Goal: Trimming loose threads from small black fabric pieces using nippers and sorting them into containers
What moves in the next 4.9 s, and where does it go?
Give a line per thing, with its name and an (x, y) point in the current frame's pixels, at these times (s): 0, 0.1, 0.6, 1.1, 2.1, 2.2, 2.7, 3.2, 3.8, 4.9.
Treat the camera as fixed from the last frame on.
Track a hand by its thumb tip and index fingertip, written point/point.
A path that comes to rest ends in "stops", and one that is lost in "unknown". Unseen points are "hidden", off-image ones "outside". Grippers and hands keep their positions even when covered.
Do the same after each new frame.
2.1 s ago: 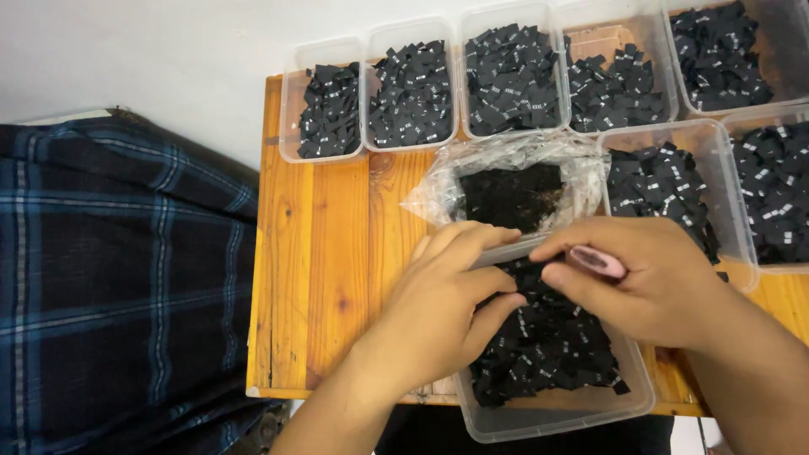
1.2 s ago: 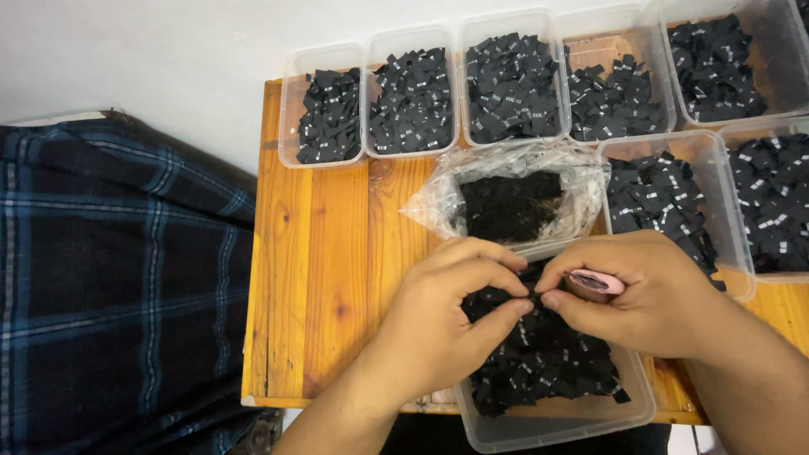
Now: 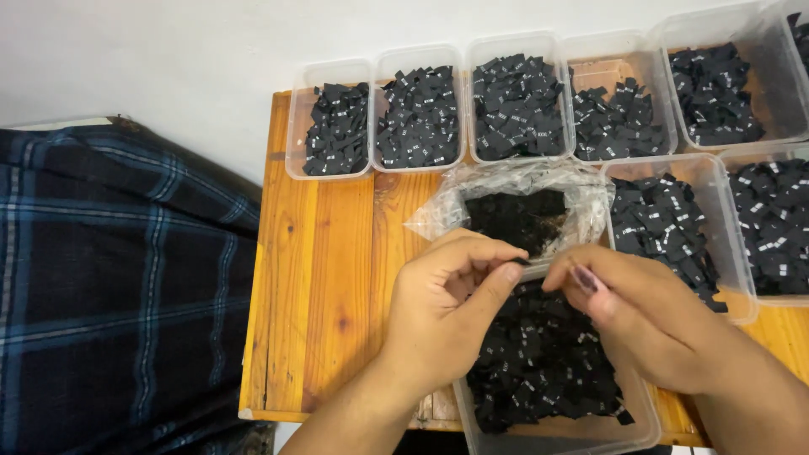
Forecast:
pink thread nippers: (585, 279) (588, 272) (575, 275) (568, 290) (565, 291) (565, 291) (565, 292) (563, 290) (560, 288) (573, 269)
small black fabric label: (520, 260) (519, 256) (528, 255) (536, 270) (538, 273) (538, 273) (539, 274) (538, 273) (536, 272) (531, 263)
left hand: (515, 266)/(523, 257) (519, 264)/(522, 255) (523, 260)/(532, 251) (532, 279)/(538, 268) (533, 282)/(537, 274) (533, 284)/(537, 275) (534, 283)/(539, 275) (535, 283)/(536, 275) (532, 281)/(536, 275) (529, 271)/(537, 257)
right hand: (595, 292)/(550, 293) (597, 279)/(554, 284) (570, 291)/(551, 270) (564, 304)/(548, 291) (561, 304)/(546, 298) (560, 304)/(544, 296) (562, 306)/(547, 298) (560, 303)/(550, 303) (557, 298)/(562, 312) (578, 283)/(553, 273)

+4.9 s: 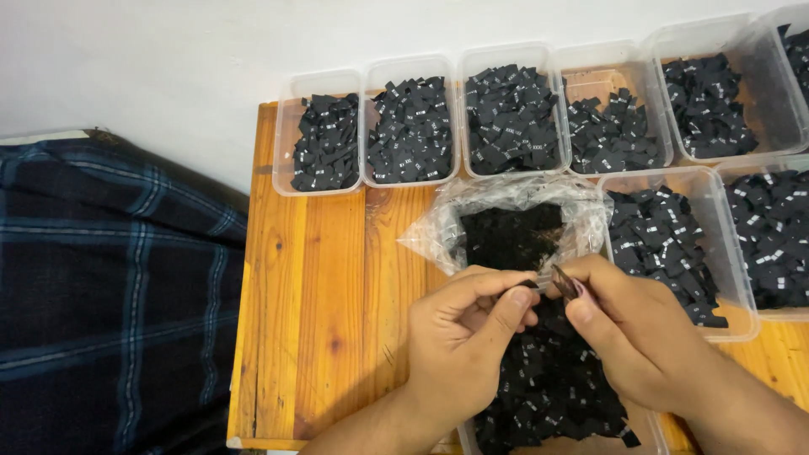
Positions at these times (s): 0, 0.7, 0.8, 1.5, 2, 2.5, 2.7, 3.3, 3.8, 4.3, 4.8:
pink thread nippers: (570, 287) (570, 287) (571, 287) (571, 287) (570, 286) (587, 292) (582, 293) (616, 308) (598, 310) (561, 306) (558, 309)
small black fabric label: (528, 284) (501, 275) (501, 275) (511, 275) (511, 275) (523, 281) (524, 281) (550, 305) (527, 291) (527, 299) (525, 302)
left hand: (527, 293)/(534, 279) (499, 284)/(493, 276) (503, 285)/(494, 277) (509, 288)/(508, 274) (507, 286)/(507, 280) (512, 291)/(513, 287) (516, 292)/(517, 288) (553, 316)/(552, 294) (524, 298)/(529, 289) (526, 306)/(525, 298) (526, 308)/(524, 302)
right hand: (576, 302)/(550, 290) (561, 300)/(543, 250) (559, 300)/(542, 241) (564, 301)/(557, 269) (560, 304)/(557, 228) (554, 297)/(541, 269) (547, 293)/(543, 277) (561, 307)/(560, 297) (576, 329)/(545, 276) (558, 321)/(535, 301) (553, 325)/(549, 325)

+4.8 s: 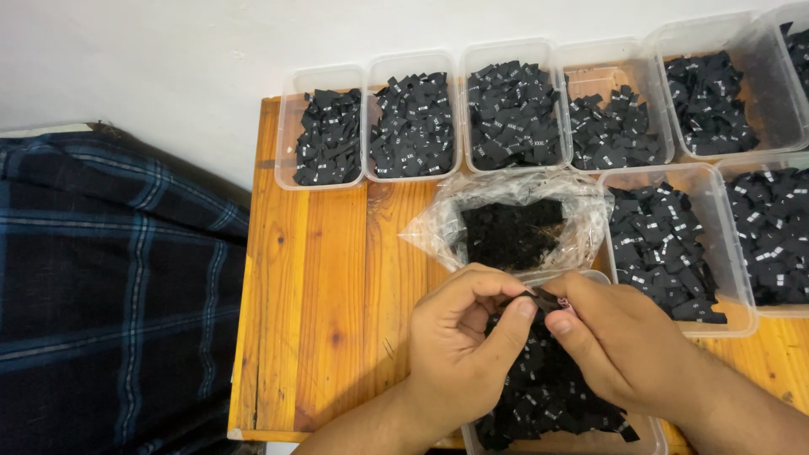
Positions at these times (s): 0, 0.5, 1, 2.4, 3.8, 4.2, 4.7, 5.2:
left hand: (527, 301)/(526, 295) (526, 301)/(527, 298) (526, 298)/(526, 298) (531, 302)/(531, 308) stops

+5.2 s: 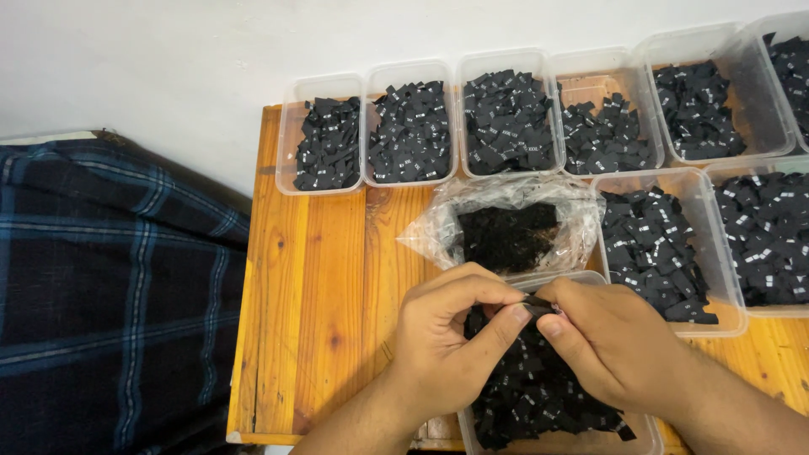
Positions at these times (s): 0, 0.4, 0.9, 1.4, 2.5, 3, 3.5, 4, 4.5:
pink thread nippers: (550, 308) (551, 307) (548, 305) (548, 306) (572, 283) (573, 279) (554, 300) stops
small black fabric label: (528, 301) (528, 299) (528, 299) (529, 298) (525, 293) (518, 281) (523, 285) (528, 290) (528, 291)
left hand: (523, 303)/(526, 308) (524, 303)/(524, 308) (523, 303)/(523, 308) (523, 303)/(523, 308) (523, 297)/(523, 297) (517, 291)/(521, 283) (515, 289)/(522, 283) (521, 294)/(527, 284) (523, 295)/(527, 289)
right hand: (548, 323)/(547, 325) (546, 320)/(547, 326) (545, 319)/(546, 323) (546, 318)/(544, 321) (576, 295)/(564, 298) (577, 291)/(562, 287) (555, 310)/(546, 314) (550, 308)/(548, 319) (549, 309)/(535, 309)

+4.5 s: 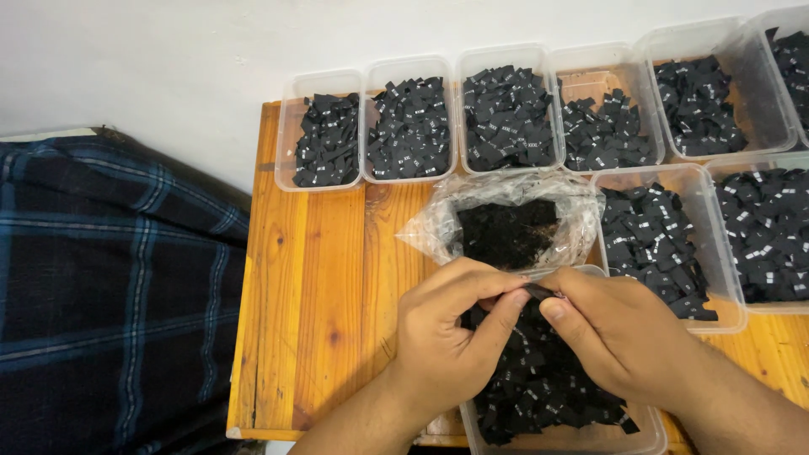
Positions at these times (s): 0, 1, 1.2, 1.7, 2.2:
pink thread nippers: (550, 293) (558, 288) (568, 276) (582, 289) (575, 291)
small black fabric label: (527, 287) (521, 280) (514, 276) (522, 273) (511, 263)
left hand: (522, 291)/(526, 285) (513, 284)/(524, 277) (507, 282)/(523, 266) (516, 290)/(516, 258) (501, 266)/(507, 259)
right hand: (548, 305)/(535, 306) (560, 298)/(555, 313) (571, 291)/(554, 280) (561, 309)/(555, 272) (544, 308)/(549, 276)

